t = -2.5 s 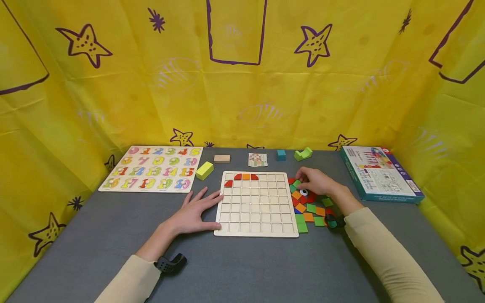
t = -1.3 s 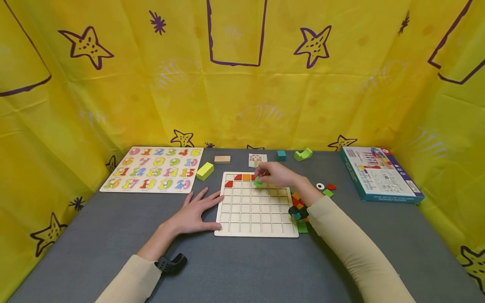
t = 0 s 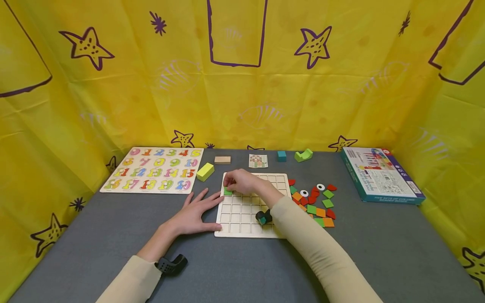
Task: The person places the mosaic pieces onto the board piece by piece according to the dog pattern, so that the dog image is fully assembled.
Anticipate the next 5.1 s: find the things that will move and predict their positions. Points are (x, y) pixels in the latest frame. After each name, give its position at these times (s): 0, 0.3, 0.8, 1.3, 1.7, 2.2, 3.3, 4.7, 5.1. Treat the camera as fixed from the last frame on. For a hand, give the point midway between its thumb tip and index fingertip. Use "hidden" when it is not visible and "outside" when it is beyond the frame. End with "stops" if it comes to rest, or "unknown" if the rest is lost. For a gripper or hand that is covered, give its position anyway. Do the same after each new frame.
red quarter-circle tile: (292, 182) (292, 182) (292, 182) (292, 182) (292, 182) (291, 182) (281, 181) (228, 200) (226, 199)
right hand: (222, 190) (222, 190) (232, 182) (260, 177) (280, 176) (289, 181) (278, 180) (224, 198) (224, 198)

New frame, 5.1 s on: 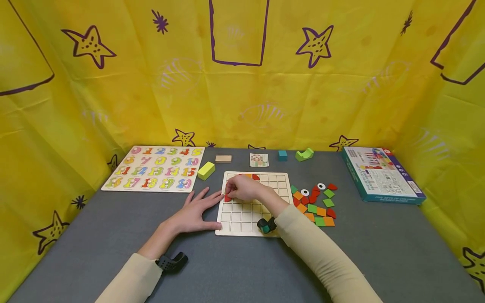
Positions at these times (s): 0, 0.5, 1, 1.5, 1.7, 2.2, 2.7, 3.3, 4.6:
right hand: (225, 197) (226, 199) (224, 199) (224, 200) (222, 200) (223, 200) (224, 198) (242, 184) (300, 191)

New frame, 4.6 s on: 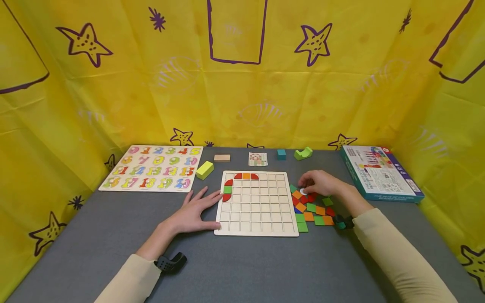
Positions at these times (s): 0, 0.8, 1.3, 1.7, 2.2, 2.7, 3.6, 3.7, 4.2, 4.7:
round white eye tile: (304, 191) (302, 186) (281, 181) (262, 181) (243, 181) (237, 182) stops
right hand: (299, 190) (298, 187) (276, 182) (258, 181) (239, 181) (232, 183) (233, 184) (234, 183) (249, 178) (275, 176)

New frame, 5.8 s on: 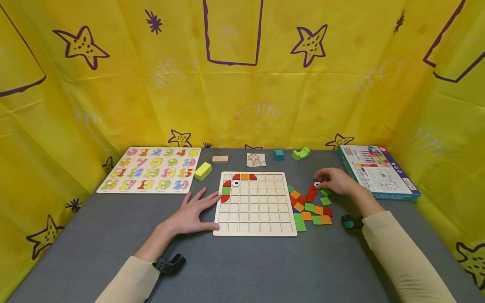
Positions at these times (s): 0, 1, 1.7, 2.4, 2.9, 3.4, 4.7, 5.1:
round white eye tile: (318, 184) (302, 178) (261, 178) (253, 182) stops
right hand: (314, 183) (299, 178) (258, 178) (249, 183) (250, 184) (251, 185) (302, 182) (310, 186)

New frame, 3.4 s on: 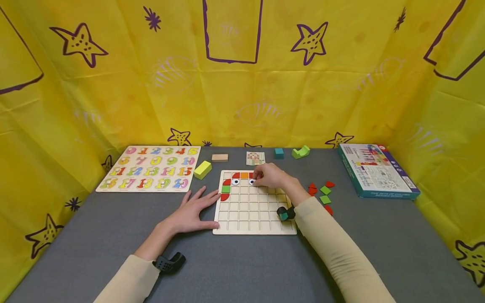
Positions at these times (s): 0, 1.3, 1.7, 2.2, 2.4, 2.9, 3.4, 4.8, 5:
red triangle tile: (311, 186) (311, 186) (312, 185) (312, 185) (311, 185) (299, 182) (271, 180) (244, 182) (244, 182)
right hand: (251, 184) (302, 181) (309, 184) (310, 186) (309, 185) (296, 180) (268, 179) (240, 182) (240, 184)

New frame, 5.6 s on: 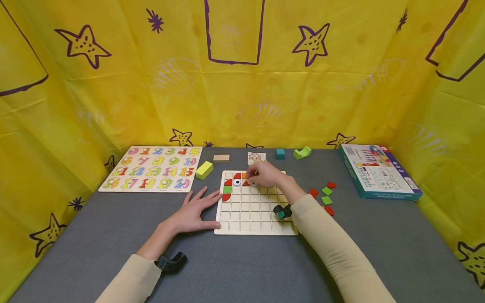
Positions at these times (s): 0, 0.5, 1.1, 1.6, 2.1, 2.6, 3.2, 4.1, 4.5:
red rounded tile: (314, 192) (314, 192) (314, 192) (313, 191) (312, 190) (311, 187) (296, 186) (268, 188) (257, 187)
right hand: (245, 182) (264, 178) (293, 183) (309, 189) (311, 193) (308, 187) (290, 183) (263, 185) (251, 185)

